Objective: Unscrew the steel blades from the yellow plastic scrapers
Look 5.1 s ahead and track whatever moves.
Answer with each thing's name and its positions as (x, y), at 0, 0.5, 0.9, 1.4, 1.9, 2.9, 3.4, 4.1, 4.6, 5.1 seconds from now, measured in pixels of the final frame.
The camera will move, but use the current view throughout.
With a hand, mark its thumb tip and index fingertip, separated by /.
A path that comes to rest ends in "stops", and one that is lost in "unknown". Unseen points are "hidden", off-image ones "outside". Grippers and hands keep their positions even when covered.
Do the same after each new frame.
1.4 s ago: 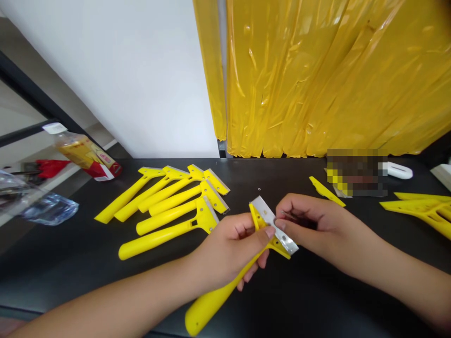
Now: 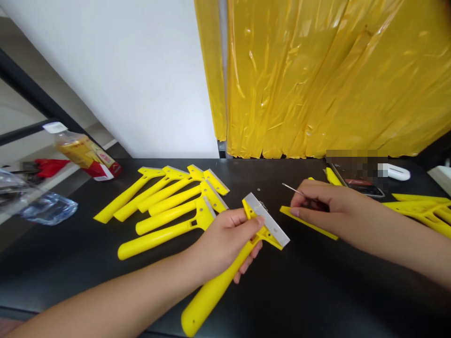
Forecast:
yellow plastic scraper handle: (226, 271) (228, 268) (227, 262) (230, 262) (229, 265) (230, 268) (260, 228) (229, 262) (221, 248) (220, 250)
steel blade: (268, 219) (265, 216) (259, 208) (261, 204) (264, 206) (267, 209) (276, 227) (266, 203) (240, 185) (241, 187)
yellow plastic clamp plate: (309, 223) (266, 197) (261, 197) (260, 204) (261, 212) (264, 216) (280, 239) (277, 216) (239, 191) (238, 195)
small purple-handled screwdriver: (307, 197) (297, 187) (289, 200) (283, 207) (283, 207) (287, 211) (312, 228) (294, 221) (287, 219) (284, 222)
left hand: (268, 217)/(263, 238) (263, 212)/(261, 229) (258, 203)/(257, 221) (265, 208)/(258, 221) (268, 213)/(261, 228) (267, 215)/(262, 230) (254, 245)/(263, 232) (276, 214)/(279, 239) (244, 195)/(255, 211) (245, 196)/(257, 215)
right hand: (286, 209)/(299, 218) (285, 201)/(290, 207) (275, 208)/(280, 216) (267, 222)/(274, 218) (267, 217)/(267, 218) (271, 214)/(280, 232) (282, 232)/(304, 261) (279, 219)/(288, 234) (276, 217)/(268, 217) (271, 223)/(273, 227)

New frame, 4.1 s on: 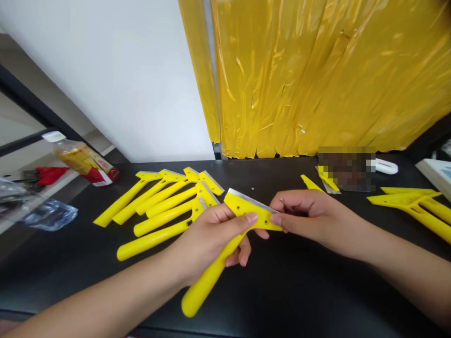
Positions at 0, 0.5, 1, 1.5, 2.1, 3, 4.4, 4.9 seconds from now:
yellow plastic scraper handle: (220, 257) (214, 245) (213, 247) (219, 263) (217, 264) (216, 267) stops
steel blade: (254, 201) (231, 185) (232, 187) (245, 202) (244, 201) (243, 203) (244, 203) (247, 205)
yellow plastic clamp plate: (254, 211) (231, 194) (231, 197) (243, 212) (242, 211) (242, 214) stops
small purple-handled screwdriver: (284, 218) (279, 216) (276, 219) (288, 209) (291, 209) (287, 213) (283, 212) (282, 212)
left hand: (263, 210)/(267, 235) (235, 195)/(246, 209) (235, 196)/(248, 213) (243, 209)/(259, 232) (244, 210)/(249, 237) (243, 211)/(250, 242) (246, 211)/(245, 243) (246, 212)/(245, 246)
right hand: (267, 216)/(277, 230) (269, 214)/(261, 215) (263, 220)/(266, 224) (263, 211)/(268, 225) (269, 207)/(266, 222) (267, 211)/(266, 226) stops

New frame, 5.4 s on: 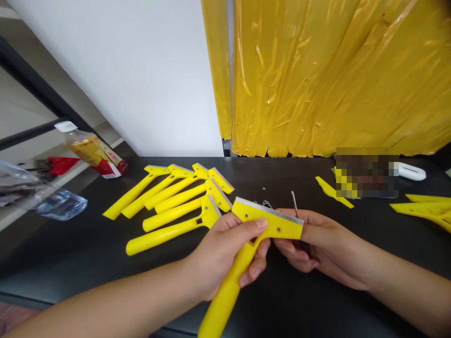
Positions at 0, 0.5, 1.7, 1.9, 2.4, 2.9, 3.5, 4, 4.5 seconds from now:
yellow plastic scraper handle: (235, 275) (236, 276) (231, 271) (231, 270) (229, 265) (223, 249) stops
steel blade: (269, 209) (270, 208) (262, 202) (260, 202) (260, 199) (239, 185) stops
yellow plastic clamp plate: (267, 222) (268, 221) (260, 214) (258, 213) (257, 210) (238, 194) stops
small purple-handled screwdriver: (298, 220) (298, 218) (315, 220) (314, 219) (312, 216) (303, 189) (293, 192) (291, 193) (300, 191)
left hand: (266, 217)/(265, 254) (266, 217)/(266, 254) (262, 210)/(263, 238) (263, 212)/(264, 234) (261, 206)/(259, 232) (248, 194)/(244, 211) stops
right hand: (279, 227)/(281, 238) (278, 225)/(280, 232) (284, 222)/(286, 234) (281, 221)/(285, 233) (281, 216)/(288, 230) (297, 193)/(296, 184) (293, 195)/(291, 191) (291, 197)/(286, 194) (298, 194)/(294, 193)

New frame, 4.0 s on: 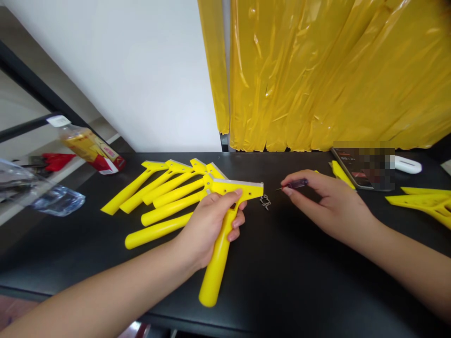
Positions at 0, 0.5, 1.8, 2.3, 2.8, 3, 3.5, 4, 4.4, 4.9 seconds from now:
small purple-handled screwdriver: (288, 187) (297, 184) (301, 182) (300, 181) (302, 179) (295, 179) (288, 181) (289, 181) (294, 180) (298, 179)
right hand: (288, 190)/(283, 187) (294, 188)/(290, 186) (295, 184)/(294, 184) (296, 181)/(295, 183) (296, 179)/(296, 181) (292, 179)/(291, 180) (286, 183)/(284, 180) (287, 183)/(285, 182) (292, 180)/(290, 180) (294, 179)/(293, 180)

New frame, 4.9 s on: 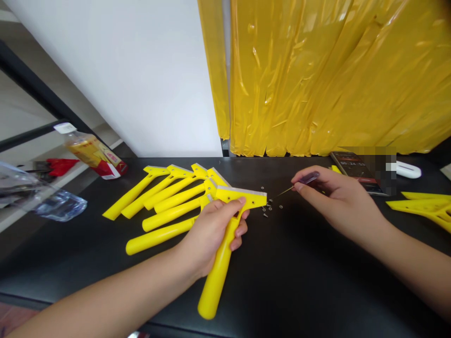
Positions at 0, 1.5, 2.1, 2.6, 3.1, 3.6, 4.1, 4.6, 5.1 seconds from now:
yellow plastic scraper handle: (223, 252) (223, 252) (223, 252) (223, 252) (223, 252) (226, 260) stops
steel blade: (242, 190) (242, 190) (243, 190) (243, 190) (243, 190) (248, 197) (252, 200) stops
yellow plastic clamp plate: (241, 198) (241, 199) (241, 199) (241, 198) (241, 198) (247, 205) (250, 208) stops
small purple-handled screwdriver: (298, 184) (297, 184) (301, 183) (302, 182) (303, 182) (330, 198) (311, 207) stops
small metal screw: hidden hidden hidden (275, 198) (275, 197) (269, 203) (261, 213) stops
left hand: (249, 198)/(246, 212) (251, 198)/(246, 213) (250, 198)/(245, 213) (249, 199)/(246, 214) (249, 199)/(245, 212) (254, 207)/(250, 218) (258, 210)/(254, 222) stops
right hand: (294, 184)/(293, 185) (294, 185)/(293, 185) (299, 184)/(297, 184) (299, 185)/(297, 184) (302, 183)/(298, 182) (325, 197)/(321, 196) (309, 212)/(303, 206) stops

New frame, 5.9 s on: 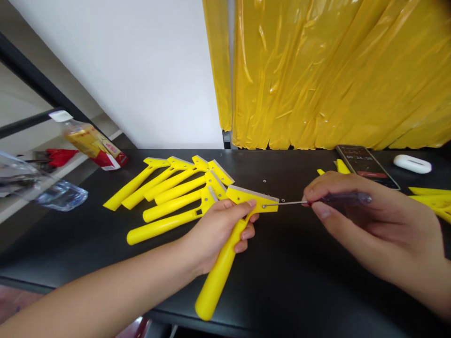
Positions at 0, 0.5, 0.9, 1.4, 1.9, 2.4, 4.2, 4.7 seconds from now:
yellow plastic scraper handle: (227, 252) (225, 253) (227, 253) (227, 262) (226, 260) stops
steel blade: (254, 192) (254, 193) (255, 193) (260, 202) (258, 200) stops
yellow plastic clamp plate: (252, 201) (252, 201) (253, 202) (257, 210) (255, 209) stops
small purple-handled screwdriver: (316, 201) (316, 211) (314, 220) (309, 222) (306, 219) (306, 219) hidden (300, 218)
small metal screw: (264, 207) (264, 207) (266, 209) (269, 220) (267, 216) (268, 217) hidden (265, 215)
left hand: (262, 203)/(257, 215) (260, 202)/(255, 215) (262, 204)/(256, 215) (269, 214)/(258, 229) (265, 211)/(256, 227) stops
right hand: (311, 207)/(309, 201) (309, 220)/(303, 212) (312, 225)/(307, 227) (312, 230)/(306, 231) (310, 231)/(311, 229) (305, 227)/(311, 221) unknown

